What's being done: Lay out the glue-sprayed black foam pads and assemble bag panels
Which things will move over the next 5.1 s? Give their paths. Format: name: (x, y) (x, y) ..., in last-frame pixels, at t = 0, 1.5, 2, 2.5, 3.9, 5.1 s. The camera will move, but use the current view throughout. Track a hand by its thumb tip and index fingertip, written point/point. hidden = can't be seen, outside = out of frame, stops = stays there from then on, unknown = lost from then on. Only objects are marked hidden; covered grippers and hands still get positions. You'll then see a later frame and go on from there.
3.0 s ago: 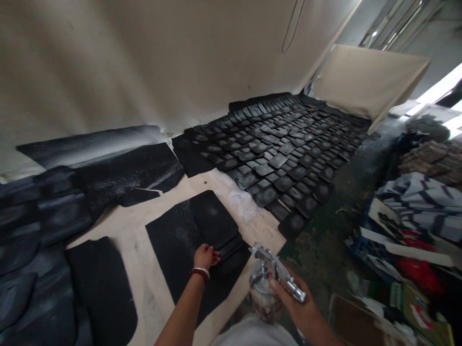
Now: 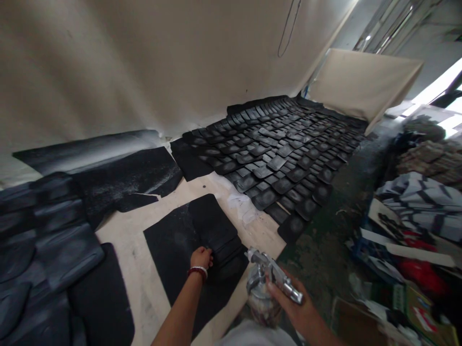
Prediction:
metal spray gun: (267, 283) hidden hidden (258, 298) (265, 286) (255, 290)
black foam pad: (213, 222) (197, 228) (72, 306) (76, 298) stops
left hand: (211, 251)/(210, 255) (184, 258)/(181, 248) outside (147, 287)/(147, 292) (206, 253)/(205, 254) (207, 252)/(205, 251)

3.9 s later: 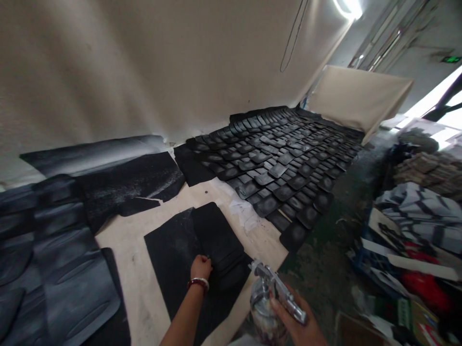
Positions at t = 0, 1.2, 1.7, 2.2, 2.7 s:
metal spray gun: (271, 294) (262, 297) (280, 305) (275, 310) (272, 314)
black foam pad: (217, 231) (215, 233) (167, 297) outside outside
black foam pad: hidden hidden (215, 250) (215, 250) (219, 242)
left hand: (208, 260)/(208, 261) (210, 258)/(208, 258) outside/(148, 337) outside (212, 267)/(211, 274)
right hand: (278, 303)/(278, 288) (267, 304)/(262, 293) (288, 316)/(281, 304) (277, 314)/(274, 303) (276, 322)/(274, 306)

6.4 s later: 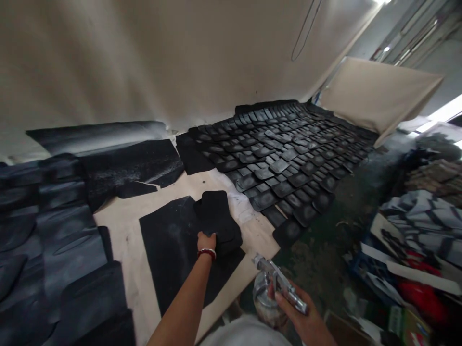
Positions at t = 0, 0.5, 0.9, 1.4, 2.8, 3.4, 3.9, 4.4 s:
metal spray gun: (274, 288) (264, 279) (266, 274) (263, 264) hidden hidden (248, 263) (267, 268)
black foam pad: (218, 219) (218, 216) (218, 216) (218, 216) (86, 170) (86, 165) stops
left hand: (214, 234)/(204, 233) (213, 240)/(211, 244) (213, 241)/(211, 244) (213, 241)/(211, 244) (74, 186)/(67, 183) unknown
right hand: (279, 294)/(276, 283) (268, 284)/(269, 271) (268, 277)/(268, 267) (266, 264)/(265, 255) unknown

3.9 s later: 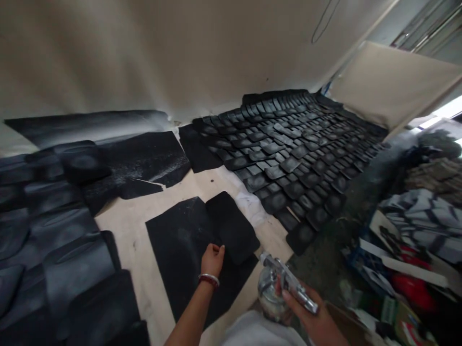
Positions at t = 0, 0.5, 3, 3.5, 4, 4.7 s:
metal spray gun: (280, 286) (299, 290) hidden (271, 283) (304, 300) (305, 304)
black foam pad: (232, 226) (232, 226) (78, 190) (90, 185) stops
left hand: (223, 246)/(220, 252) (242, 257)/(240, 262) (66, 207)/(66, 206) (172, 234)/(171, 236) (239, 255)/(238, 262) (240, 258)/(238, 265)
right hand: (286, 294)/(281, 285) (307, 296)/(300, 281) unknown

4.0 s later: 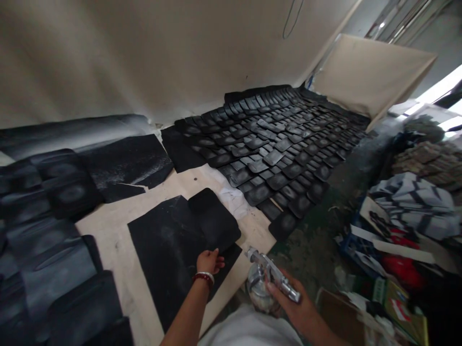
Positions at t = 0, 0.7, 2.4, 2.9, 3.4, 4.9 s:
metal spray gun: (267, 281) (269, 284) (239, 268) (265, 277) (271, 274) (244, 277)
black foam pad: hidden hidden (214, 219) (214, 219) (214, 219) (95, 264)
left hand: (218, 248)/(216, 254) (218, 250)/(215, 257) (119, 250)/(116, 254) (217, 246)/(215, 252) (218, 245)/(215, 253) (88, 300)/(74, 306)
right hand: (273, 287)/(272, 273) (274, 289)/(273, 274) (242, 274)/(243, 270) (269, 281)/(270, 269) (275, 278)/(275, 266) (247, 289)/(246, 280)

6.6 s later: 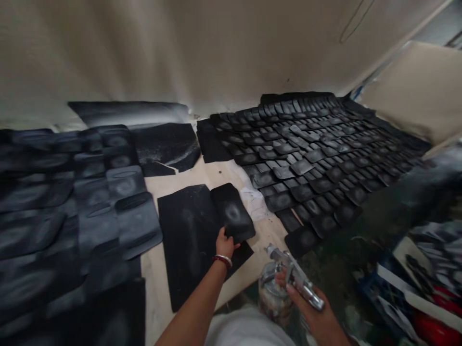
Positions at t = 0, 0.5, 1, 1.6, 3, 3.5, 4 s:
metal spray gun: (283, 284) (279, 291) (285, 290) (287, 278) hidden hidden (257, 258)
black foam pad: (232, 212) (157, 267) (147, 265) stops
black foam pad: hidden (231, 215) (231, 215) (231, 215) (151, 161) (145, 147) (139, 132)
left hand: (234, 236)/(227, 227) (141, 315)/(131, 300) (135, 307)/(122, 314) (226, 245)/(225, 246) (147, 181)/(139, 174) unknown
right hand: (290, 288)/(284, 278) (282, 295)/(279, 285) (290, 294)/(285, 286) (292, 280)/(289, 271) unknown

